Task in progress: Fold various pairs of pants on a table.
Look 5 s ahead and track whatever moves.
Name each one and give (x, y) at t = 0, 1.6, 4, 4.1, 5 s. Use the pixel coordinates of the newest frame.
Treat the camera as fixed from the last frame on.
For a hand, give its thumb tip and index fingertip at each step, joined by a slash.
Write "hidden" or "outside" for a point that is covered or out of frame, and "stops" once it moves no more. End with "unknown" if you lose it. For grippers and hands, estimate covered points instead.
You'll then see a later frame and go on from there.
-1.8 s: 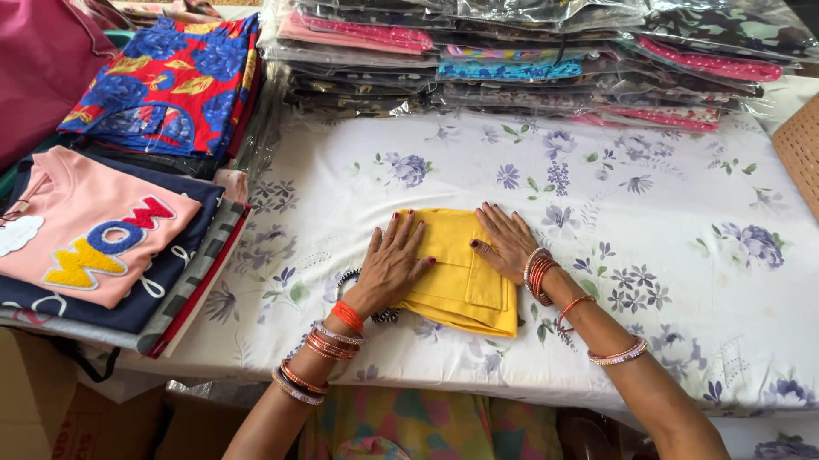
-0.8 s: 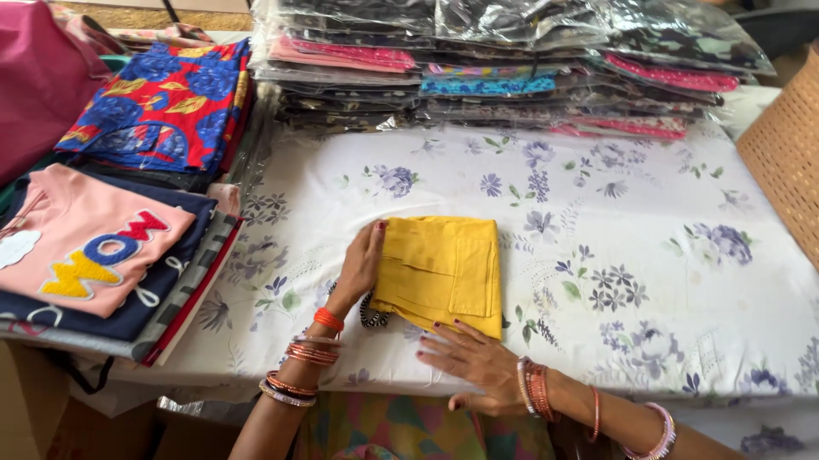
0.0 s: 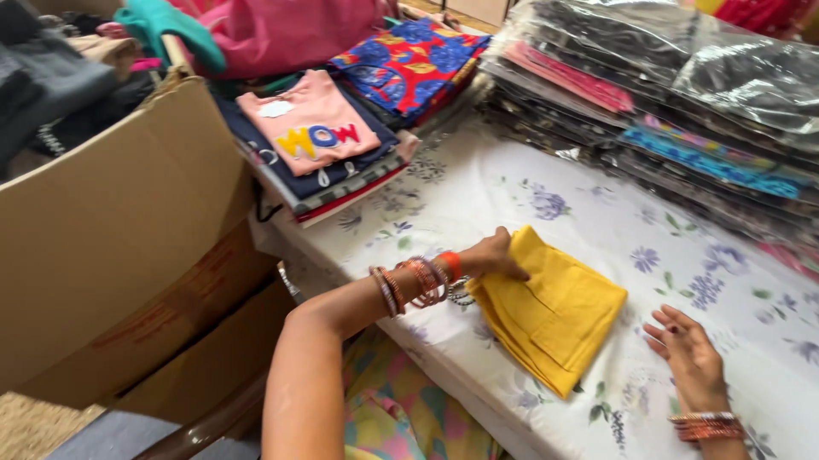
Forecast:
yellow folded pants: (548, 307) (339, 134) (323, 129) stops
dark gray cargo pants: (45, 79) (45, 79) hidden (370, 138) (486, 243)
left hand: (527, 277)/(505, 243) (302, 87)/(300, 75) unknown

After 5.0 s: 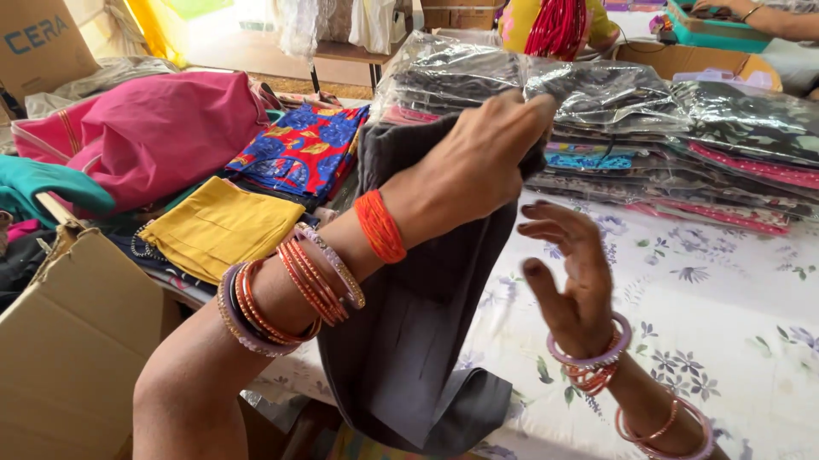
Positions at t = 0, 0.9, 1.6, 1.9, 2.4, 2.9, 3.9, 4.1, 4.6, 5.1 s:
dark gray cargo pants: (416, 287) (467, 226) (523, 302) (511, 305) (505, 311) (505, 323) (495, 322) (498, 325) (506, 336) (513, 335)
left hand: (518, 147)/(545, 111) (516, 7)/(511, 12) (387, 262)/(385, 250) (385, 268)/(381, 256) (410, 303)/(411, 290) (372, 329)/(376, 316) (305, 339)/(312, 323) (295, 345)/(303, 329) (315, 303)/(319, 291) (498, 293)/(504, 269)
right hand: (524, 263)/(540, 212) (473, 346)/(477, 339) (695, 359)/(721, 355) (720, 331)/(707, 326) (626, 253)/(612, 235) (690, 336)/(699, 318) (726, 366)/(752, 329) (749, 381)/(754, 344) (759, 371)/(766, 349) (731, 338)/(736, 331)

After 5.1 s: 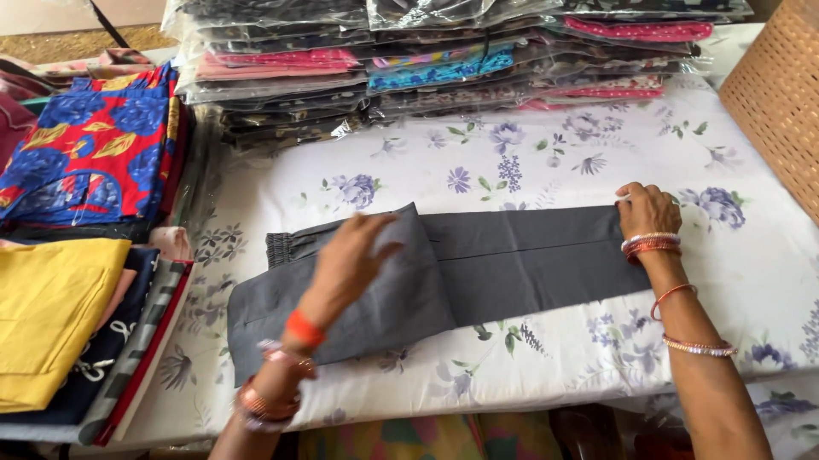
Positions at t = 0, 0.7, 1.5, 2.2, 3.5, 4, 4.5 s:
dark gray cargo pants: (429, 272) (438, 269) (420, 272) (421, 271) (416, 278) (406, 271) (408, 266)
left hand: (394, 248)/(392, 218) (411, 250)/(408, 227) (364, 256)/(335, 265) (336, 228)/(336, 228) (324, 225)/(316, 226) (321, 240)/(330, 222) (324, 239)/(331, 225)
right hand: (617, 205)/(620, 197) (573, 240)/(584, 207) (597, 234)/(612, 201) (599, 231)/(612, 198) (325, 231)/(314, 196) (351, 228)/(348, 184) (594, 224)/(603, 192)

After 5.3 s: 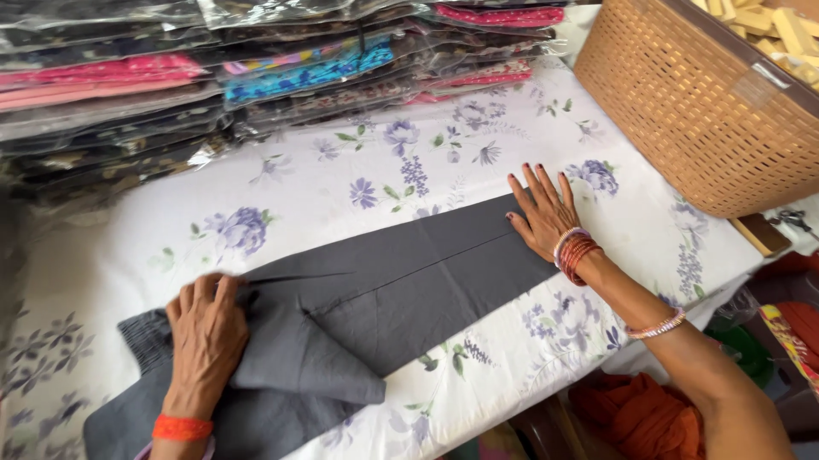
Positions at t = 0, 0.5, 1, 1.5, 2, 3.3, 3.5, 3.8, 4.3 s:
dark gray cargo pants: (346, 307) (370, 303) (376, 304) (365, 298) (357, 300) (363, 295) (352, 295) (365, 309) (369, 320)
left hand: (234, 307)/(240, 281) (349, 362)/(350, 350) (324, 324)/(333, 329) (296, 303)/(312, 299) (289, 305)/(303, 305) (124, 442)/(46, 443) (128, 454)/(21, 449) (138, 389)/(95, 344) (475, 245)/(495, 203)
right hand: (510, 216)/(510, 177) (414, 360)/(377, 337) outside outside/(336, 454) (394, 320)/(376, 267) unknown

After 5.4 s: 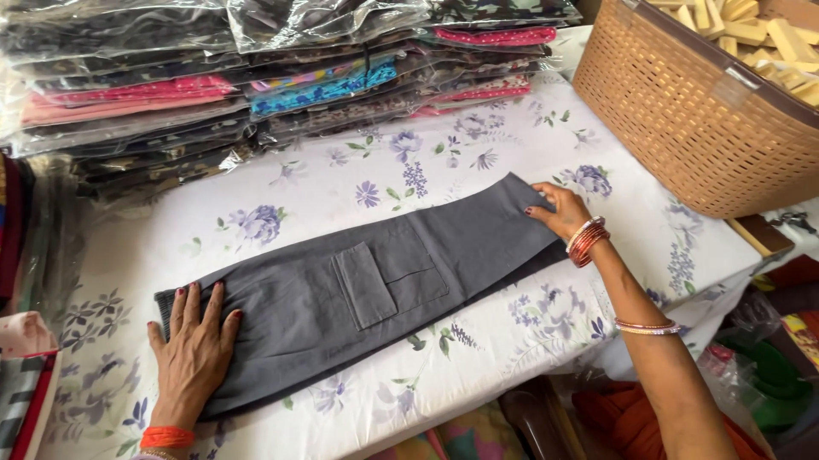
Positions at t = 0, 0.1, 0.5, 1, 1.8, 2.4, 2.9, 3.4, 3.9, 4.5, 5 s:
dark gray cargo pants: (377, 284) (376, 284) (375, 284) (377, 282) (376, 281) (376, 281) (376, 281) (376, 281) (373, 293) (365, 213) (390, 287)
left hand: (235, 315)/(217, 285) (236, 314)/(218, 285) (246, 376)/(226, 361) (203, 410)/(208, 393) (237, 361)/(238, 350) (243, 284)/(230, 249) (215, 278)/(204, 265) (220, 292)/(208, 278) (154, 318)/(150, 295) (164, 297)/(165, 292) (192, 412)/(211, 393)
right hand: (527, 210)/(533, 185) (526, 217)/(533, 193) (538, 221)/(546, 191) (547, 236)/(550, 203) (511, 238)/(515, 200) (497, 219)/(503, 188) (500, 211)/(507, 180) (467, 221)/(464, 180) (513, 208)/(515, 193) (540, 172)/(536, 162) (591, 249)/(576, 237)

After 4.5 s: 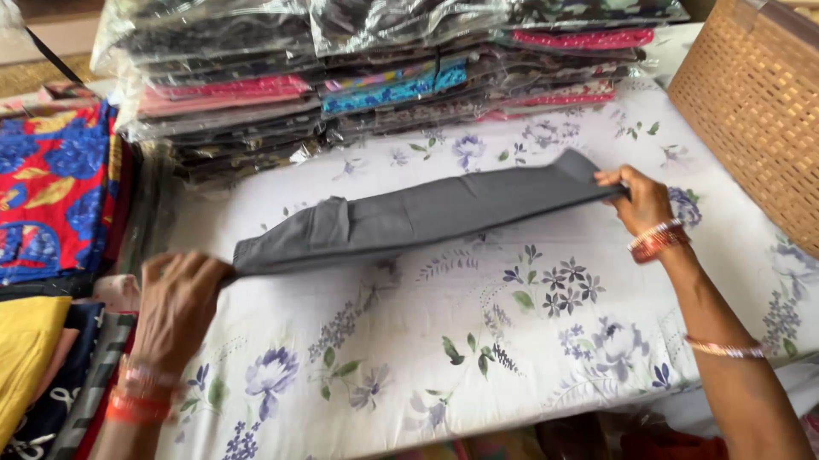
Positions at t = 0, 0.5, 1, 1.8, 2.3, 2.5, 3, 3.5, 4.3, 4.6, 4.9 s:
dark gray cargo pants: (416, 217) (431, 294) stops
left hand: (225, 272)/(227, 268) (236, 380)/(254, 366) (397, 321)/(390, 274) (331, 298)/(303, 259) (405, 292)/(381, 247) (419, 272)/(396, 234) (384, 281)/(358, 238) (355, 295)/(351, 263) (378, 311)/(364, 269) (428, 395)/(425, 334) (378, 317)/(358, 275)
right hand: (611, 194)/(608, 183) (661, 286)/(645, 271) (463, 322)/(461, 262) (583, 248)/(594, 212) (583, 249)/(600, 218) (580, 247)/(598, 215) (538, 256)/(560, 220) (559, 248)/(578, 216) (581, 248)/(605, 215) (573, 246)/(596, 217) (595, 245)/(614, 211)

